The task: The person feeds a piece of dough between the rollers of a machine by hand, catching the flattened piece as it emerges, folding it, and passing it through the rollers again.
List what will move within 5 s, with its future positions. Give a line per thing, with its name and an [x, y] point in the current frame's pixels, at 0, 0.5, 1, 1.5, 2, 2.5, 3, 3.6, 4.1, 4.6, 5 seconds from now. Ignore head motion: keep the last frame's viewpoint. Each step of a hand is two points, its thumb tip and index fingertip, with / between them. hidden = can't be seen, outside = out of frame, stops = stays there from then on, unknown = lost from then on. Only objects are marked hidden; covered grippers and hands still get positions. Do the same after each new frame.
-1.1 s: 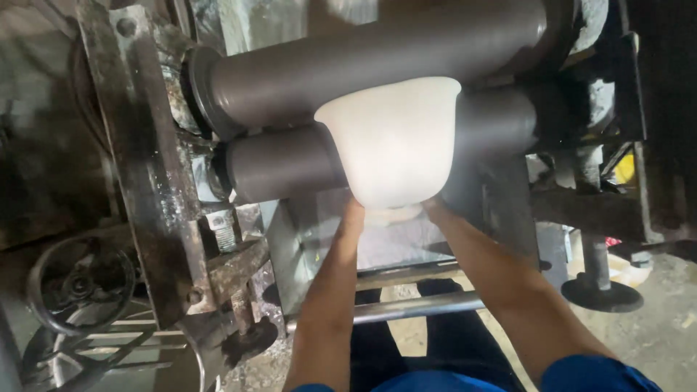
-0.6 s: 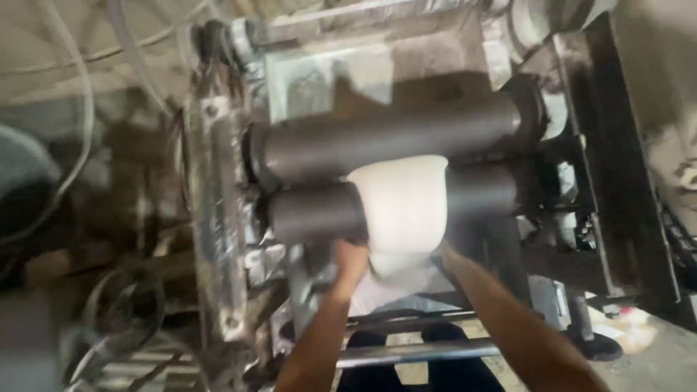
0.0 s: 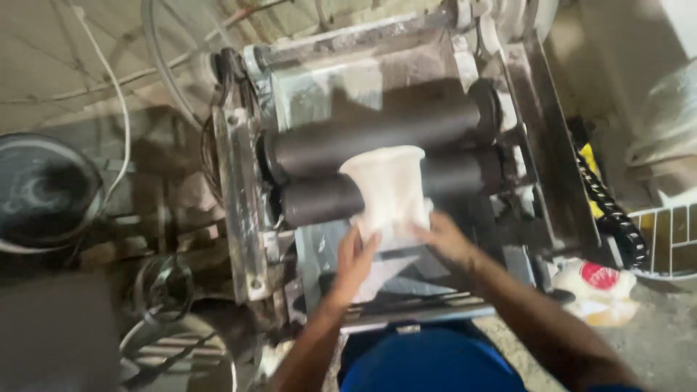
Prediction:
piece of white dough: [389, 194] [391, 180] [392, 167] [394, 170] [397, 169] [396, 179] [396, 176] [395, 202] [399, 180] [393, 173] [400, 161]
left hand: [378, 242]/[368, 230] [388, 246]/[363, 207] [384, 209]/[374, 199] [375, 192]/[333, 171] [363, 224]/[355, 219] [378, 205]/[387, 195] [377, 208]/[370, 195] [371, 235]/[374, 223] [382, 237]/[351, 206] [371, 191]/[377, 187] [357, 231]/[344, 218]
right hand: [414, 234]/[405, 222] [416, 245]/[433, 194] [416, 202]/[409, 190] [429, 193]/[445, 163] [438, 196]/[431, 193] [416, 192]/[403, 194] [429, 178]/[416, 178] [420, 222]/[413, 216] [439, 225]/[431, 198] [431, 188]/[415, 183] [451, 217]/[445, 212]

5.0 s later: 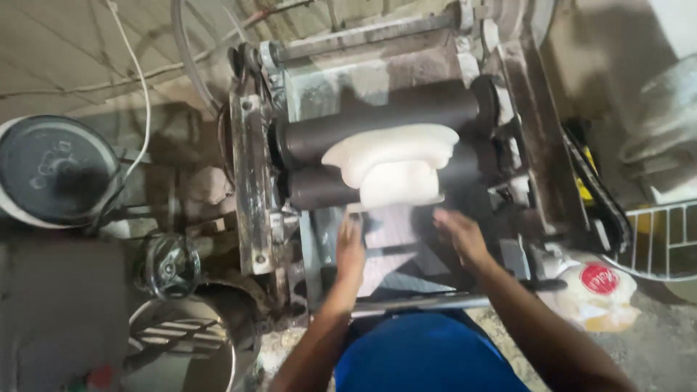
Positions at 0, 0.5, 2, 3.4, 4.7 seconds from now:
piece of white dough: [394, 163] [401, 190] [401, 208] [388, 166] [391, 180]
left hand: [353, 227]/[342, 217] [373, 189]/[380, 187] [372, 229]/[371, 224] [384, 217]/[375, 195] [346, 208]/[353, 198]
right hand: [440, 215]/[436, 212] [403, 185]/[401, 185] [424, 217]/[422, 213] [411, 208]/[407, 184] [427, 197]/[420, 199]

